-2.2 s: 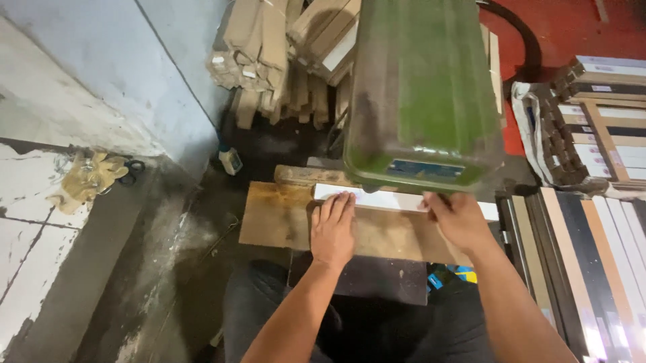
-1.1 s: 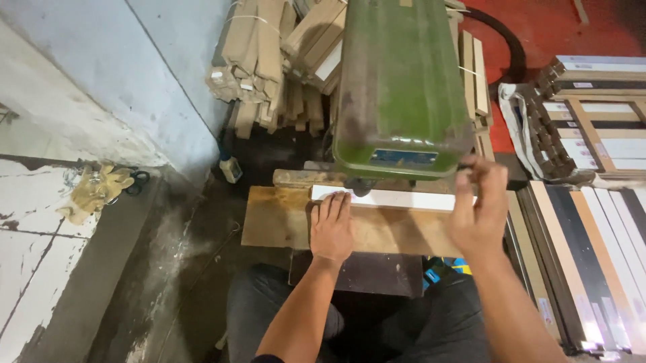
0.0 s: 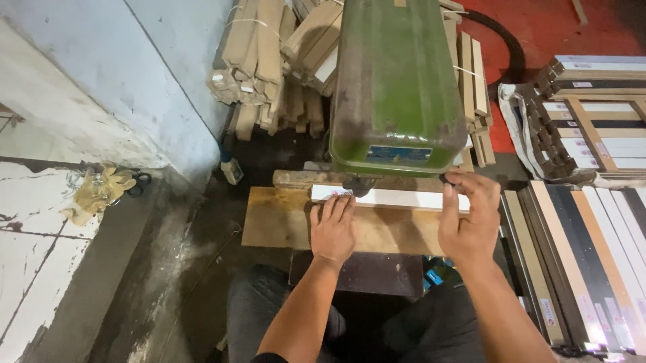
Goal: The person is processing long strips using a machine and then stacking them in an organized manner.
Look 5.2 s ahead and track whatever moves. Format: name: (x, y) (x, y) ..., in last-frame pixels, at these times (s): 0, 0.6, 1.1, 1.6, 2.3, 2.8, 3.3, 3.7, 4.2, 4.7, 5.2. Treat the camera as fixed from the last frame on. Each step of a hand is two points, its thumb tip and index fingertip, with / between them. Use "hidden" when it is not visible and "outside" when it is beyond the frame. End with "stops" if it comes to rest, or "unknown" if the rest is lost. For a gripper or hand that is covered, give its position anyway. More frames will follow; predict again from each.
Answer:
white strip with pink logo: (396, 198) (395, 198) (396, 197) (399, 195) (436, 203) stops
drill press feed handle with black knobs: (446, 177) (448, 159) (427, 194) (427, 194) (427, 194) (427, 194) (423, 192) (433, 199) (443, 164) (446, 179) (445, 181)
left hand: (349, 217)/(353, 197) (347, 217)/(352, 197) (349, 211)/(354, 199) (311, 195)/(309, 195) (346, 199)/(350, 201) (345, 198)/(348, 201) (349, 199)/(346, 202) (349, 199)/(346, 201) (345, 199)/(348, 200) (347, 198)/(347, 199) (348, 195)/(347, 202)
right hand: (453, 187)/(448, 180) (458, 117)/(461, 111) (441, 188)/(435, 186) (486, 203)/(482, 208) (525, 215)/(515, 218) (519, 211)/(530, 210) (421, 197)/(422, 206) (422, 159)/(417, 162) (468, 127)/(462, 106) (450, 201)/(447, 179) (448, 198)/(446, 180)

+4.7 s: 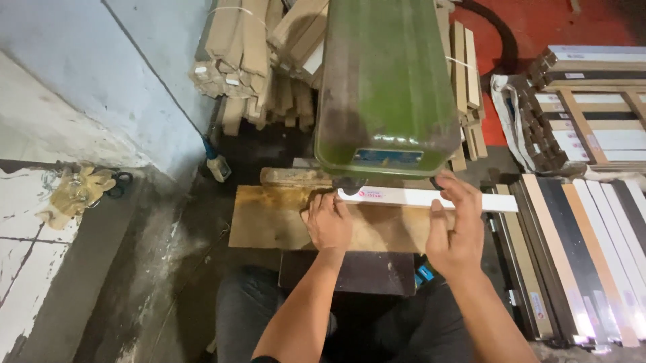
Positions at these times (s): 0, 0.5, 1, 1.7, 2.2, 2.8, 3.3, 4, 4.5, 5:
white strip with pink logo: (426, 198) (424, 200) (425, 198) (427, 200) (425, 199) (423, 204) (318, 206) (310, 193) stops
drill press feed handle with black knobs: (438, 182) (436, 184) (454, 159) (427, 189) (421, 197) (421, 197) (421, 197) (421, 197) (421, 197) (415, 190)
left hand: (337, 199)/(337, 199) (338, 196)/(337, 203) (340, 196)/(336, 203) (339, 197)/(337, 203) (338, 197)/(339, 206) (331, 199)/(330, 203) (224, 205)/(225, 207) (217, 193)/(216, 193) (339, 207)/(336, 193) (339, 203)/(339, 195)
right hand: (442, 205)/(439, 182) (441, 202)/(438, 183) (452, 166)/(457, 152) (425, 151)/(419, 152) (475, 223)/(479, 190) (505, 214)/(509, 217) (410, 220)/(406, 224) (400, 202)/(395, 210) (436, 197)/(420, 215) (400, 182)/(402, 180)

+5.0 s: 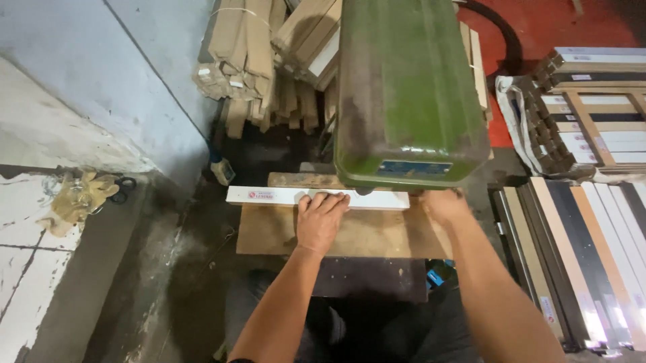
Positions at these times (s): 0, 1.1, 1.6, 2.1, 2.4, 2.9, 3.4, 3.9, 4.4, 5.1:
white strip with pink logo: (317, 198) (320, 201) (321, 200) (321, 199) (322, 199) (321, 200) (320, 198) (298, 201) (283, 196) (282, 199)
drill press feed handle with black knobs: (429, 196) (461, 194) (463, 194) (485, 154) (459, 174) (446, 182) (436, 202) stops
left hand: (349, 208)/(349, 199) (347, 209)/(348, 200) (349, 209)/(349, 200) (344, 209)/(349, 199) (342, 210)/(349, 199) (347, 210)/(347, 199) (272, 197)/(262, 192) (214, 199)/(205, 201) (202, 197)/(192, 198) (348, 230)/(348, 206)
right hand: (413, 187)/(415, 185) (464, 212)/(460, 193) (461, 209)/(460, 192) (478, 155)/(486, 148) (469, 111)/(473, 100) (436, 185)/(432, 173) (414, 213)/(418, 211) (387, 214)/(387, 212) (373, 208)/(372, 207) (451, 216)/(431, 226)

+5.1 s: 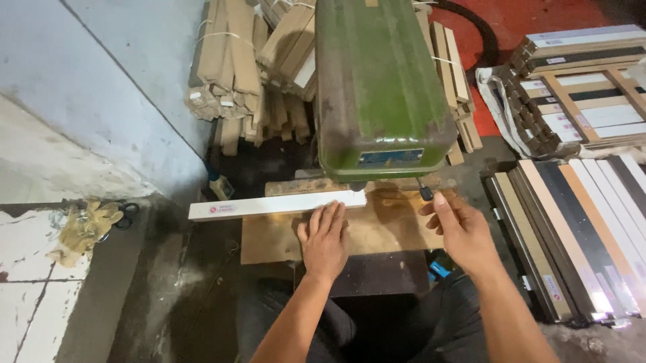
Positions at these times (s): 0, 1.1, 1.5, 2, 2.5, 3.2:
drill press feed handle with black knobs: (425, 192) (438, 166) (439, 173) (439, 175) (449, 163) (447, 164)
right hand: (438, 199)/(421, 212) (444, 101)/(433, 89) (448, 189)/(444, 169) (442, 197)/(442, 173) (447, 169)/(448, 154) (431, 115)/(419, 111)

